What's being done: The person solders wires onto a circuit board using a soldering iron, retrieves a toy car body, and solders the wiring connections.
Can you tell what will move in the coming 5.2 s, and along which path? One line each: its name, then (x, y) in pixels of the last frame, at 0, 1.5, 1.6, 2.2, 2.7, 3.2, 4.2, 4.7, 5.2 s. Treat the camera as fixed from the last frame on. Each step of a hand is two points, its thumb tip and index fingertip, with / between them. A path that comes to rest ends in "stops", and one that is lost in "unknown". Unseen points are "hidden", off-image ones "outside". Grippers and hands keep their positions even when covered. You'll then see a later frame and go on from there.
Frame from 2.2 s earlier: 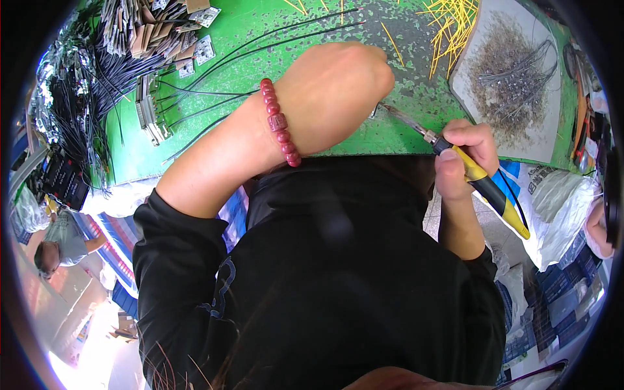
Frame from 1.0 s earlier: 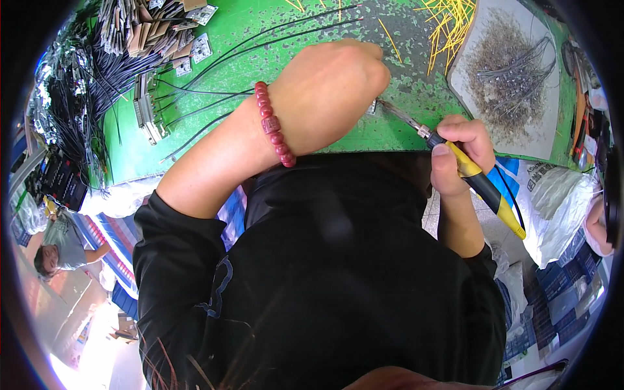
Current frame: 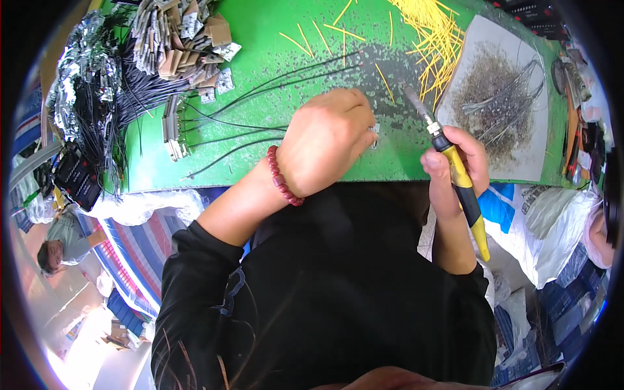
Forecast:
yellow and black soldering iron: (454, 168) (435, 140) (428, 145) (406, 146) (384, 145) (523, 218) (496, 204) (454, 180) (448, 177)
bunch of black wires with LED strips: (258, 127) (233, 127) (233, 126) (233, 130) (262, 111) stops
small square circuit board: (372, 136) (372, 136) (372, 136) (358, 134) (362, 127) (368, 118) stops
left hand: (368, 128)/(366, 121) (339, 112)/(335, 104) (338, 113)/(336, 104) (339, 127)/(334, 123) (353, 133)/(352, 128) (347, 131)/(348, 128) (355, 125)/(354, 125) (357, 123)/(354, 122) (356, 120)/(353, 119)
right hand: (424, 154)/(442, 132) (383, 112)/(403, 80) (380, 121)/(398, 91) (386, 138)/(367, 119) (367, 136)/(359, 105) (521, 200)/(525, 185) (490, 192)/(496, 182) (431, 167)/(442, 154) (420, 162)/(433, 151)

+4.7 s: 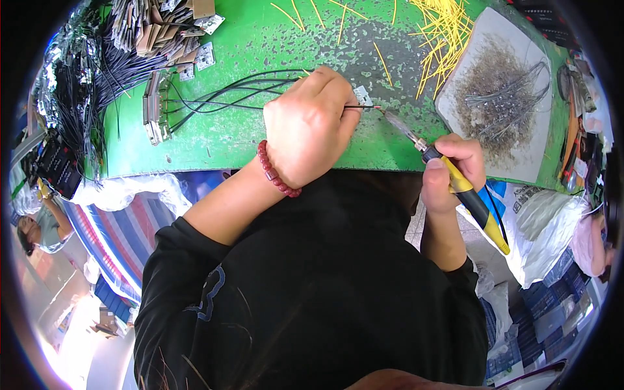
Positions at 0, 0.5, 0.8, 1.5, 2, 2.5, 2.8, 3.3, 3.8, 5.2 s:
yellow and black soldering iron: (452, 175) (446, 172) (449, 175) (452, 171) (448, 164) (450, 162) (450, 162) (446, 172) (442, 167) (447, 164)
left hand: (349, 106)/(346, 104) (348, 103)/(346, 101) (348, 104)/(347, 102) (354, 100)/(346, 99) (353, 97)/(344, 95) (355, 96)/(343, 96) (354, 96)/(343, 97) (343, 109)/(335, 106) (345, 103)/(332, 100) (345, 107)/(335, 103)
right hand: (428, 159)/(440, 146) (416, 153)/(431, 142) (416, 154)/(431, 144) (429, 153)/(439, 142) (422, 145)/(433, 134) (426, 146)/(437, 133) (430, 148)/(440, 135) (423, 157)/(432, 144) (416, 154)/(426, 140) (413, 134)/(412, 112)

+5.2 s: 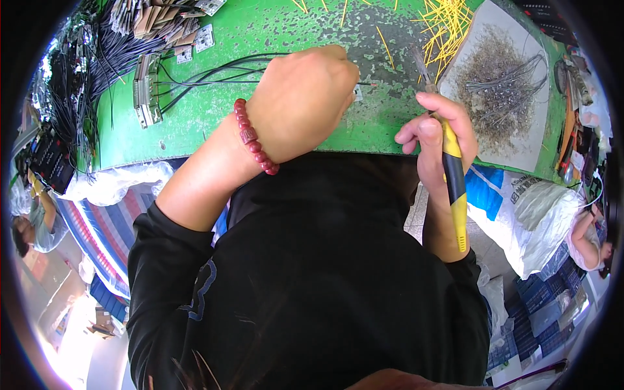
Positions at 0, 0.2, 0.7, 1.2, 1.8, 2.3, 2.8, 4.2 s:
yellow and black soldering iron: (450, 146) (453, 144) (451, 152) (444, 150) (462, 136) (421, 110) (424, 123) (455, 142)
right hand: (417, 116)/(415, 95) (452, 138)/(434, 86) (428, 135)/(442, 126) (414, 134)/(429, 126) (437, 119)/(451, 83) (376, 81)/(387, 55) (381, 93)/(400, 65) (468, 144)/(439, 85)

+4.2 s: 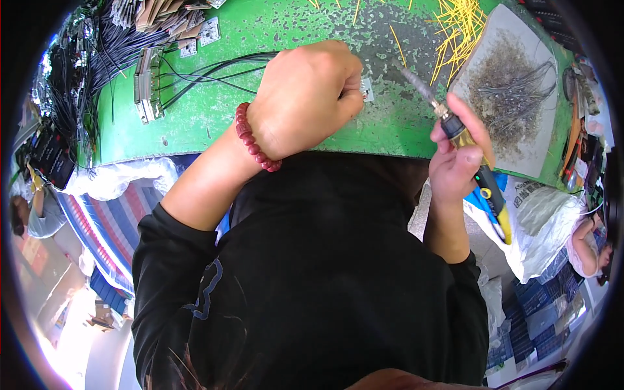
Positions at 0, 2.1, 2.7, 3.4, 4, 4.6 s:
yellow and black soldering iron: (466, 148) (457, 156) (454, 151) (463, 152) (458, 161) (458, 143)
bunch of black wires with LED strips: (242, 64) (241, 63) (240, 62) (242, 63) (258, 63) (277, 27)
left hand: (348, 89)/(342, 86) (347, 88)/(341, 84) (348, 85)/(337, 83) (348, 83)/(336, 83) (370, 100)/(360, 97) unknown
right hand: (479, 153)/(451, 89) (435, 143)/(444, 128) (426, 132)/(435, 122) (443, 136)/(452, 122) (436, 118)/(440, 99) (444, 104)/(448, 86)

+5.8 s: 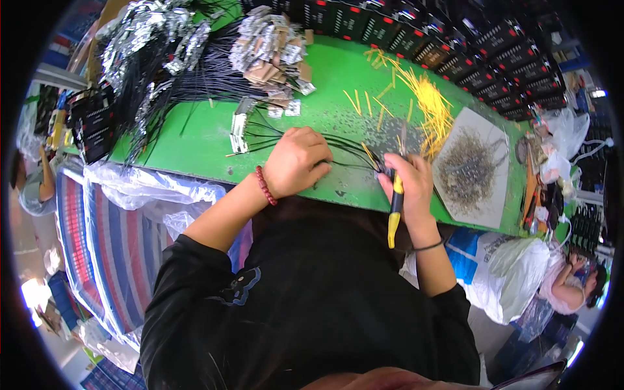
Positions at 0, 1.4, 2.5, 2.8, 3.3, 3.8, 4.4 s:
yellow and black soldering iron: (399, 185) (419, 187) (463, 148) (452, 138) (429, 84) (418, 177) (421, 185)
bunch of black wires with LED strips: (317, 141) (299, 139) stops
black toy car body: (93, 122) (49, 94) (420, 133) (415, 131) (386, 94) (366, 99) (366, 99)
left hand: (324, 168)/(326, 159) (57, 113)/(41, 117) (354, 150)/(359, 99) (388, 92)/(385, 87) (384, 155)/(388, 147) (378, 162)/(379, 156) (378, 159)/(376, 156)
right hand: (383, 176)/(386, 156) (405, 169)/(411, 154) (460, 137)/(459, 129) (454, 123)/(451, 117) (422, 80)/(421, 73) (390, 161)/(403, 146) (397, 167)/(407, 154)

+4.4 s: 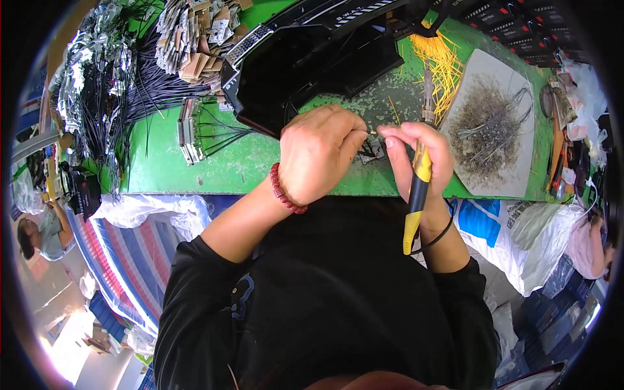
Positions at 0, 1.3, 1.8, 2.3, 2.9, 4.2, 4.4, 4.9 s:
yellow and black soldering iron: (422, 164) (417, 174) (418, 176) (413, 154) (426, 160) (396, 161) (396, 162) (423, 164)
left hand: (361, 132)/(356, 130) (360, 129)/(357, 127) (361, 127)/(358, 127) (360, 131)/(356, 128) (361, 131)/(360, 128) (359, 143)/(359, 138) (361, 142)/(361, 138) (364, 146)/(364, 140)
right hand: (388, 139)/(399, 123) (382, 148)/(395, 135) (386, 149)/(398, 138) (375, 137)/(391, 114) (388, 140)/(403, 117) (375, 151)/(379, 123) (376, 151)/(380, 123) (387, 146)/(404, 125)

